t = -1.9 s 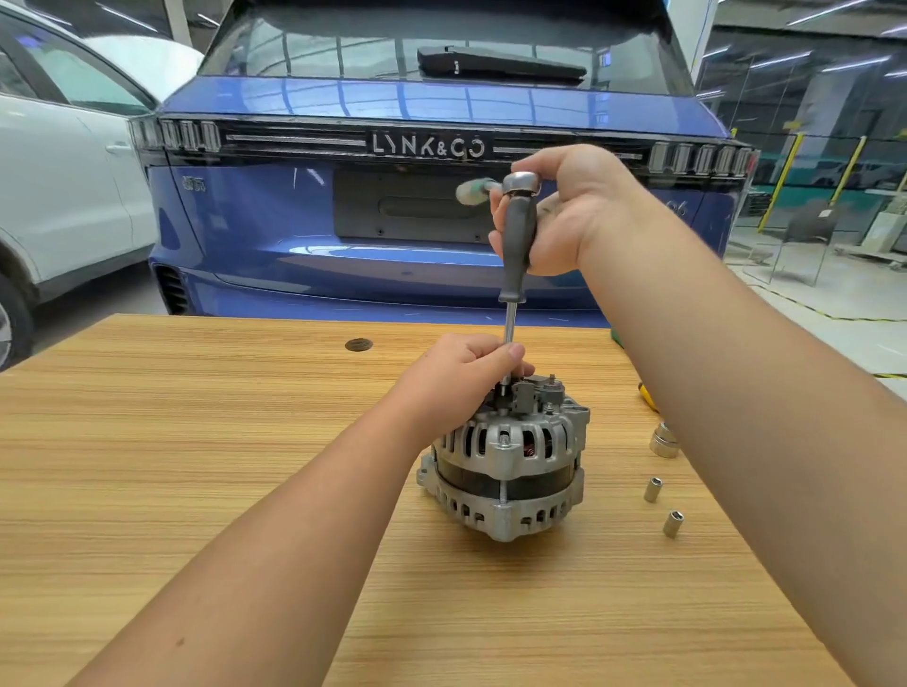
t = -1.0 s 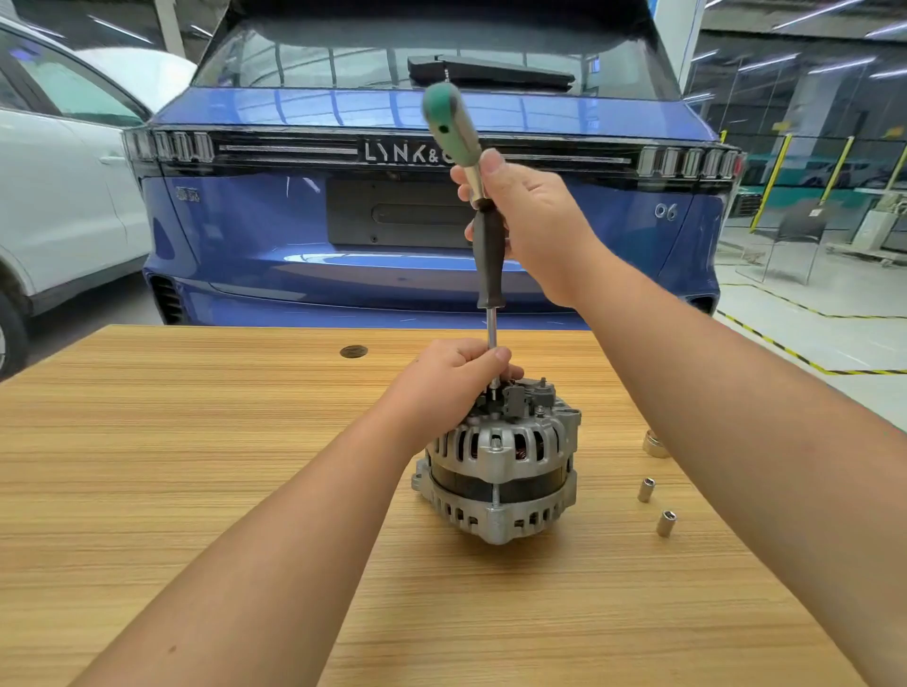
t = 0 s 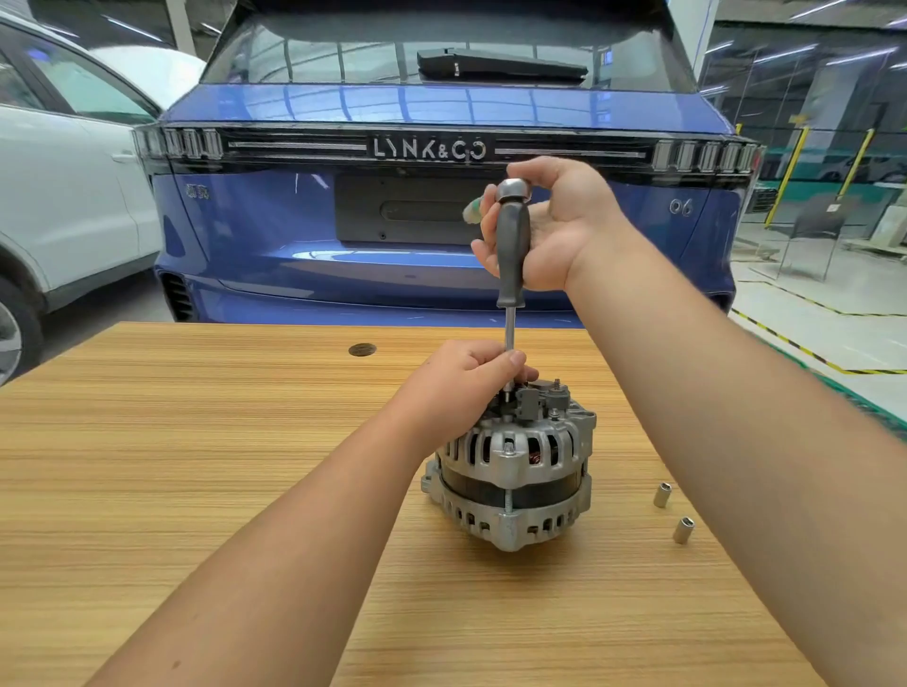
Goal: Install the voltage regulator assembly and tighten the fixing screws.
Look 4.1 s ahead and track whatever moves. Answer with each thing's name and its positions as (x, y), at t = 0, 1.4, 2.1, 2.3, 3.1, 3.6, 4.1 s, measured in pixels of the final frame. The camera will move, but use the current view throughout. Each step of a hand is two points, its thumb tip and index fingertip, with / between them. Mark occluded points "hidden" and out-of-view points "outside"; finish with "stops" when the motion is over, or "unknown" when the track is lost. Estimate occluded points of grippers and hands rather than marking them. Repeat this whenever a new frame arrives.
right hand: (501, 174)/(475, 194) (467, 201)/(462, 211) (514, 189)/(514, 191) (485, 200)/(471, 202) (486, 171)/(476, 193) (504, 192)/(512, 196) (487, 197)/(492, 203)

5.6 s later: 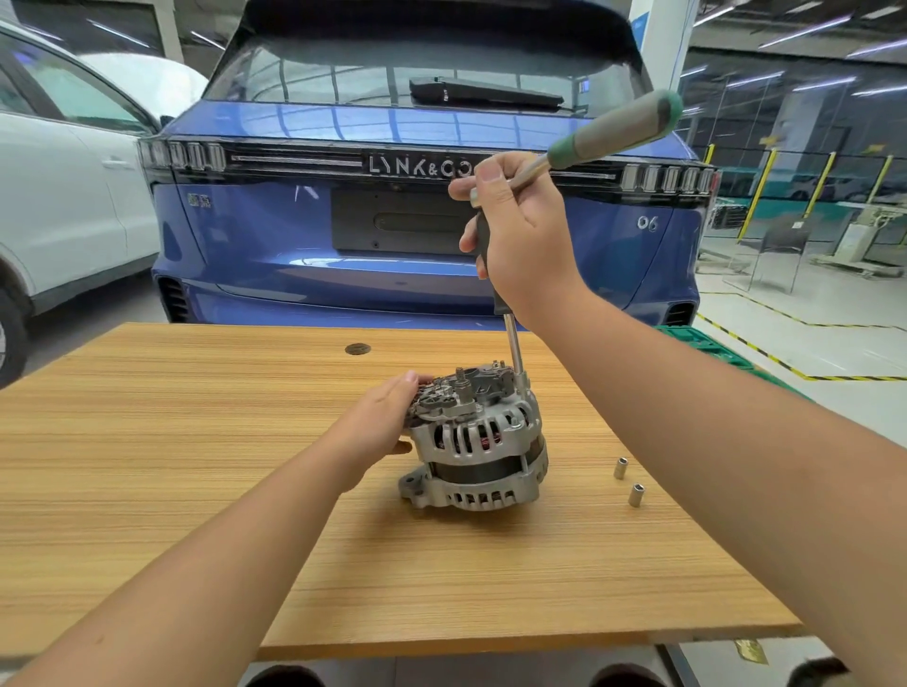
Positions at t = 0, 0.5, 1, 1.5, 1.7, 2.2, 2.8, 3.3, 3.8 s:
green-handled ratchet with black driver extension: (485, 231) (483, 242) (513, 230) (540, 245) (535, 246) (525, 254) (513, 258) (504, 263) (527, 271)
silver car alternator: (476, 439) (477, 453) (497, 443) (501, 434) (501, 433) (501, 434) (501, 434) (508, 447) (514, 452)
left hand: (410, 370)/(440, 380) (441, 411)/(426, 393) (524, 443)/(468, 384) (541, 434)/(472, 381) (540, 435)/(474, 380) (542, 436)/(475, 382) (546, 437)/(480, 382) (534, 370)/(539, 369) (550, 376)/(537, 358)
right hand: (488, 162)/(478, 182) (492, 161)/(481, 179) (563, 136)/(526, 171) (590, 158)/(554, 197) (548, 163)/(556, 191) (527, 191)/(528, 211) (507, 198)/(501, 221) (454, 219)/(463, 216) (455, 237)/(486, 252)

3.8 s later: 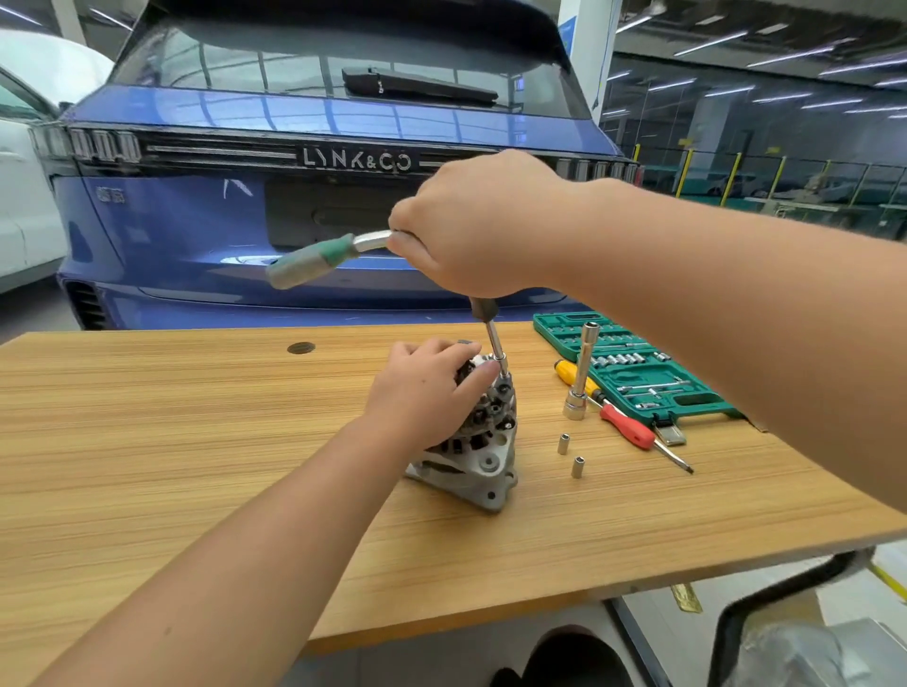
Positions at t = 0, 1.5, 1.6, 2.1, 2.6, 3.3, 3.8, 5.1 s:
green-handled ratchet with black driver extension: (461, 255) (561, 262) (535, 258) (561, 245) (571, 246) (543, 234) (562, 246) (574, 247)
silver car alternator: (461, 435) (480, 429) stops
left hand: (491, 358)/(479, 343) (535, 352)/(518, 363) (527, 353)/(518, 364) (532, 334)/(532, 362) (530, 342)/(530, 363) (532, 339)/(529, 362) (532, 345)/(527, 362) (536, 339)/(531, 364)
right hand: (387, 222)/(420, 237) (541, 241)/(526, 227) (542, 238)/(523, 224) (536, 198)/(535, 233) (598, 182)/(614, 190) (510, 225)/(520, 201) (548, 181)/(543, 179) (510, 189)/(520, 228)

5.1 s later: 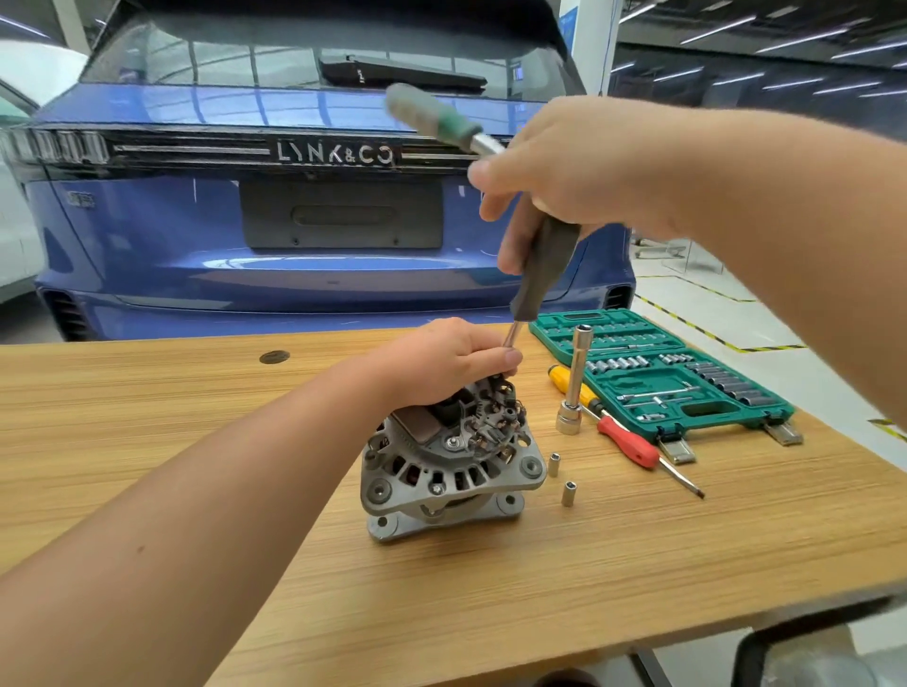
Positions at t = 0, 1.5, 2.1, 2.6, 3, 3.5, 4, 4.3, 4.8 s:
green-handled ratchet with black driver extension: (553, 235) (507, 233) (551, 239) (552, 258) (499, 227) (540, 230) (570, 254) (507, 242) (537, 241)
right hand: (468, 165)/(486, 215) (441, 209)/(483, 224) (567, 166)/(580, 167) (540, 215)/(523, 205) (445, 209)/(464, 204) (568, 148)/(560, 147) (534, 216)/(533, 233) (499, 232)/(494, 162) (456, 169)/(534, 212)

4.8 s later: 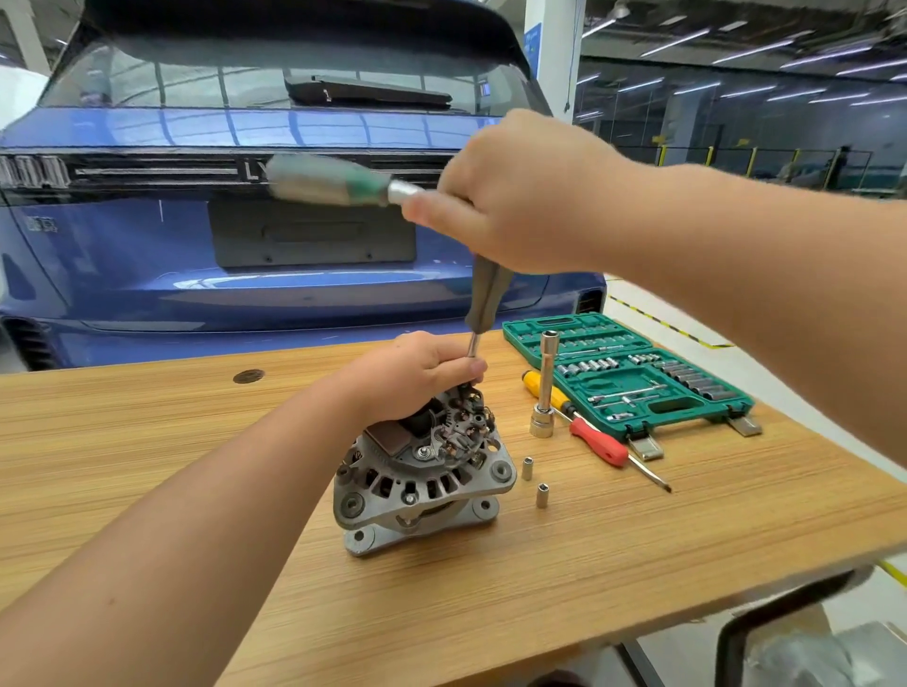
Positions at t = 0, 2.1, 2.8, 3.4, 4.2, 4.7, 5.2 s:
green-handled ratchet with black driver extension: (489, 255) (499, 243) (465, 268) (504, 248) (518, 236) (517, 239) (486, 234)
left hand: (481, 358)/(477, 387) (480, 359)/(477, 381) (478, 360)/(470, 380) (483, 356)/(476, 384) (482, 345)/(474, 374) (482, 340)/(475, 367) (476, 347)/(480, 374)
right hand: (407, 190)/(485, 228) (458, 207)/(493, 237) (449, 280)/(468, 288) (419, 228)/(429, 263) (523, 201)/(532, 186) (542, 183)/(494, 184) (489, 213)/(496, 195)

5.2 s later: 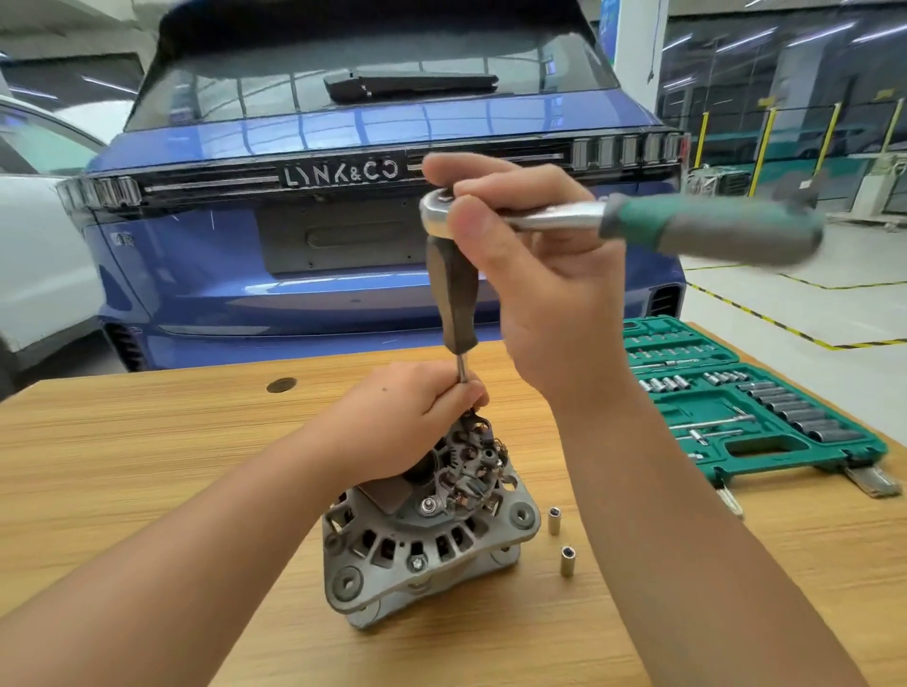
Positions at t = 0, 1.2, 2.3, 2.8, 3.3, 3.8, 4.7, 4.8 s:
green-handled ratchet with black driver extension: (453, 248) (490, 245) (511, 248) (531, 283) (502, 242) (527, 276) (509, 245) (502, 247)
left hand: (480, 379)/(482, 414) (484, 382)/(475, 414) (482, 384)/(462, 410) (479, 387)/(482, 432) (478, 378)/(480, 410) (486, 381)/(493, 420) (484, 372)/(480, 408) (484, 371)/(484, 407)
right hand: (459, 218)/(460, 193) (528, 182)/(473, 159) (536, 160)/(454, 183) (461, 224)/(443, 208) (550, 155)/(473, 157) (482, 200)/(472, 178) (506, 143)/(492, 150) (517, 150)/(518, 149)

